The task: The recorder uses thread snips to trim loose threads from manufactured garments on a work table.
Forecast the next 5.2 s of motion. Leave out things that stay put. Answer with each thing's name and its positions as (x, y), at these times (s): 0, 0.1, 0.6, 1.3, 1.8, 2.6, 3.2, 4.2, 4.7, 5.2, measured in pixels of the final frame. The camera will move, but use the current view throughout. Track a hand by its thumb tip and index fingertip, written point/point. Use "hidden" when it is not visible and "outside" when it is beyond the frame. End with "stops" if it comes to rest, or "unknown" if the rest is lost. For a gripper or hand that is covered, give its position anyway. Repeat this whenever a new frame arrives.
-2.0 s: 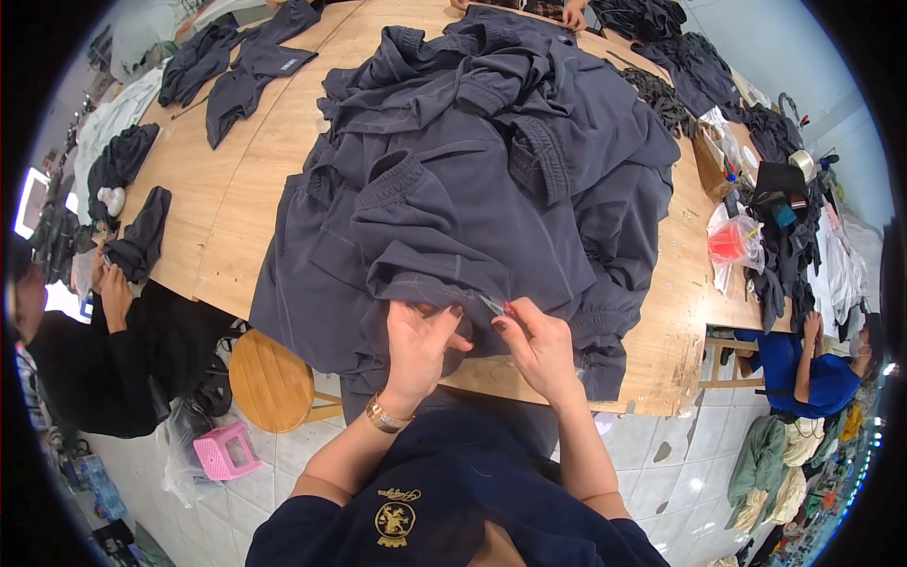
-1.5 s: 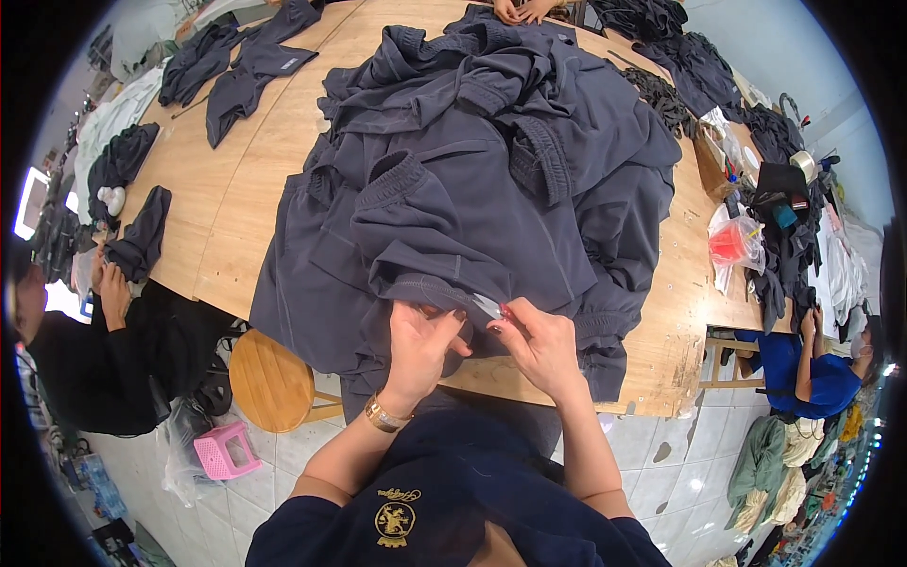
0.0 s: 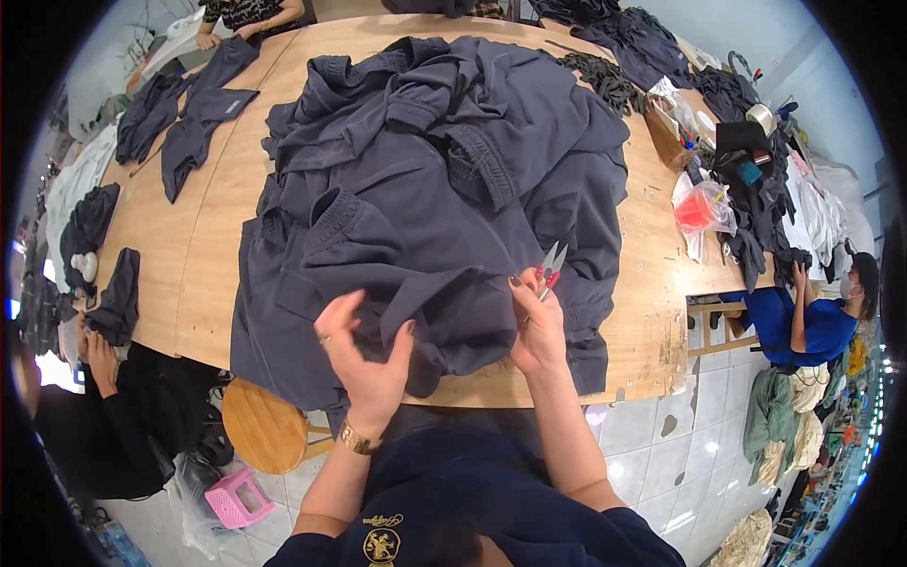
red-handled thread snips: (550, 272) (547, 273) (530, 285) (497, 312) (487, 303) (561, 303) (527, 302) (499, 333) (496, 330) (494, 327)
dark gray shorts: (397, 283) (396, 279) (389, 301) (372, 302) (371, 296) (202, 303) (364, 337) stops
left hand: (394, 323)/(333, 299) (426, 319)/(412, 286) (403, 299)/(412, 308) (404, 304)/(412, 311) (421, 312)/(427, 291) (169, 328)/(192, 300) (443, 311)/(452, 305) (445, 312)/(454, 300) (455, 317)/(458, 301) (458, 319)/(462, 302)
right hand: (511, 280)/(532, 294) (509, 283)/(530, 295) (485, 303)/(511, 307) (459, 330)/(491, 327) (467, 326)/(486, 314) (508, 337)/(543, 315) (479, 327)/(505, 321) (491, 346)/(513, 352) stops

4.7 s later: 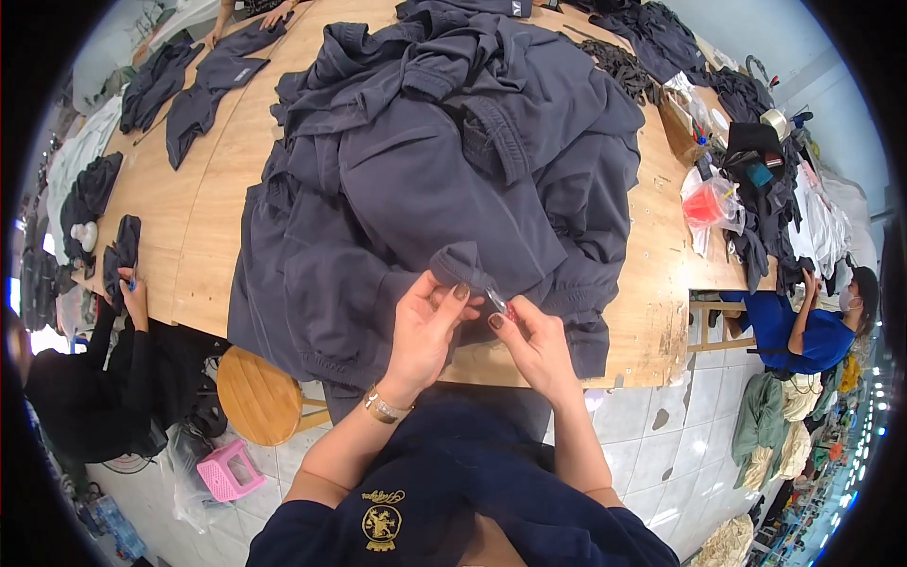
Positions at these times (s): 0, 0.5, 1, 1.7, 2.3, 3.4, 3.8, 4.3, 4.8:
red-handled thread snips: (502, 305) (500, 302) (503, 300) (502, 304) (532, 277) (498, 303) (523, 292) (572, 270) (596, 287)
dark gray shorts: (368, 302) (367, 300) (366, 302) (366, 302) (365, 301) (363, 302) (364, 303) (382, 301) (423, 322)
left hand: (462, 289)/(466, 273) (465, 291)/(469, 275) (466, 292)/(472, 278) (466, 292)/(478, 282) (452, 282)/(464, 273) (447, 277)/(456, 272) (446, 280)/(461, 276) (463, 290)/(474, 280) (450, 279)/(464, 259)
right hand: (494, 316)/(515, 327) (492, 317)/(515, 324) (494, 316)/(519, 322) (494, 318)/(521, 320) (512, 293)/(526, 302) (493, 312)/(507, 312) (498, 304)/(519, 302) (526, 282)/(547, 288) (545, 295)/(571, 299)

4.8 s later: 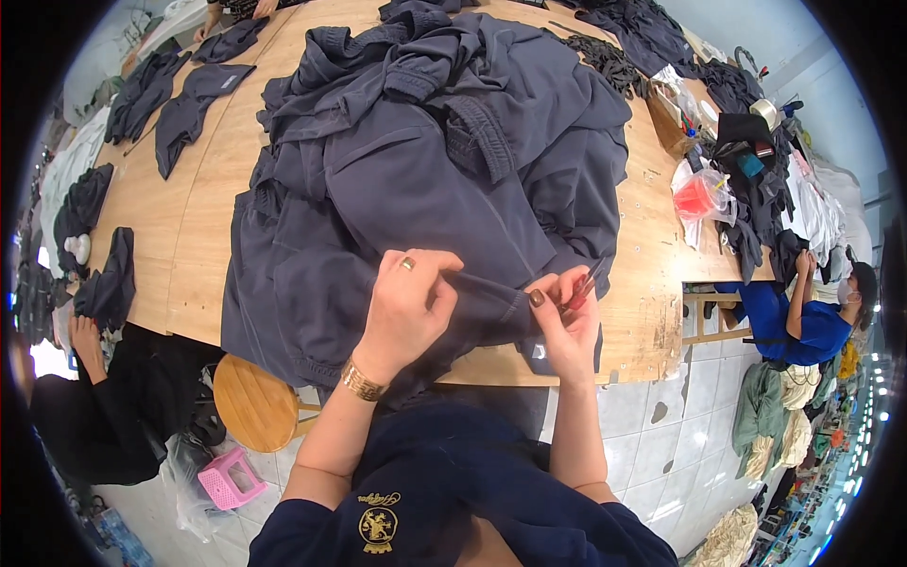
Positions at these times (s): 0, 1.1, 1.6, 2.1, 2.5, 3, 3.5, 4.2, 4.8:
red-handled thread snips: (584, 285) (552, 280) (576, 285) (418, 328) (495, 325) (451, 370) (449, 345) (448, 342) (457, 341)
dark gray shorts: (411, 326) (391, 333) (396, 368) (409, 376) (414, 360) (403, 345) stops
left hand: (436, 282)/(449, 261) (310, 287)/(293, 264) (312, 314)/(306, 314) (385, 314)/(379, 314) (396, 348)/(394, 345) (387, 308)/(395, 308) (391, 324)/(409, 320) (394, 325)/(414, 320) (399, 325)/(407, 312)
right hand: (533, 295)/(560, 298) (543, 279)/(564, 277) (542, 294)/(567, 298) (405, 346)/(426, 332) (470, 313)/(485, 312) (434, 370)/(449, 363) (437, 353)/(464, 355) stops

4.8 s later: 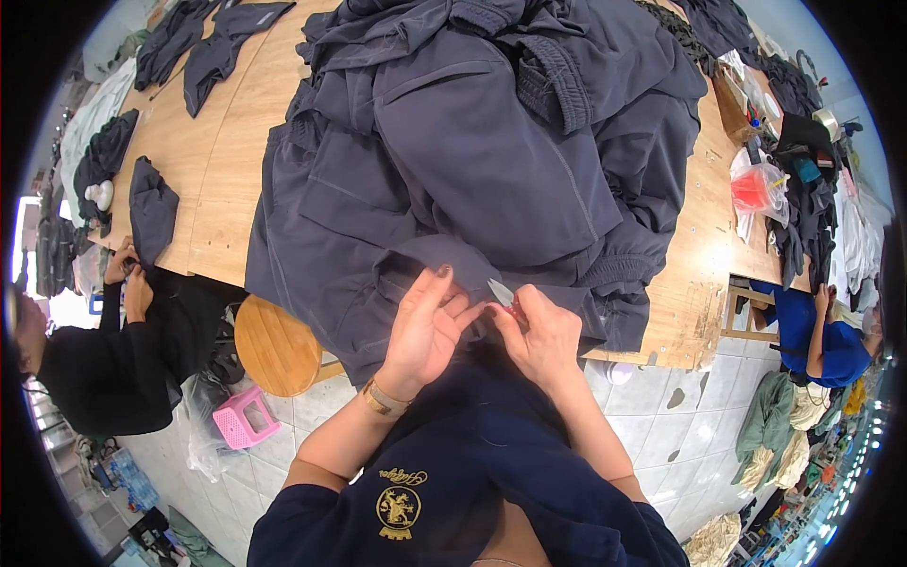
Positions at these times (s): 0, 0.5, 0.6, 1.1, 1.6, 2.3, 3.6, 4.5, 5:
red-handled thread snips: (507, 299) (503, 298) (504, 298) (511, 296) (504, 297) (494, 299) (526, 281) (567, 234) (522, 277)
left hand: (448, 275)/(458, 261) (461, 283)/(461, 265) (459, 285)/(461, 266) (460, 283)/(456, 264) (460, 281)/(459, 268) (448, 274)/(456, 264) (473, 278)/(480, 273) (487, 272)/(491, 278) (491, 276)/(504, 266)

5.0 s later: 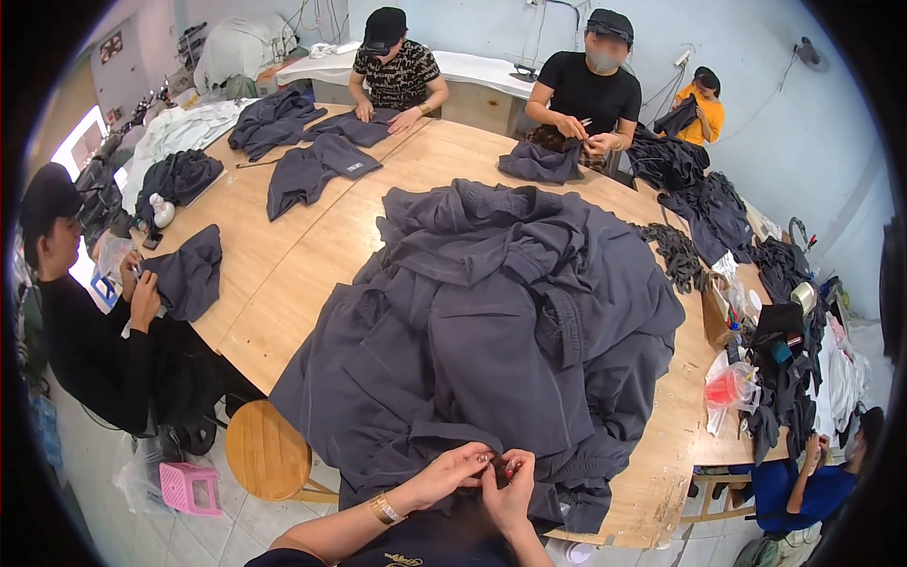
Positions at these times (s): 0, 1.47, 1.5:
red-handled thread snips: (507, 466) (539, 436) (539, 436)
left hand: (485, 461)/(495, 455) (446, 405)/(441, 421) (446, 405)/(441, 421)
right hand: (487, 466)/(507, 462) (504, 439)/(525, 433) (499, 440)/(521, 433)

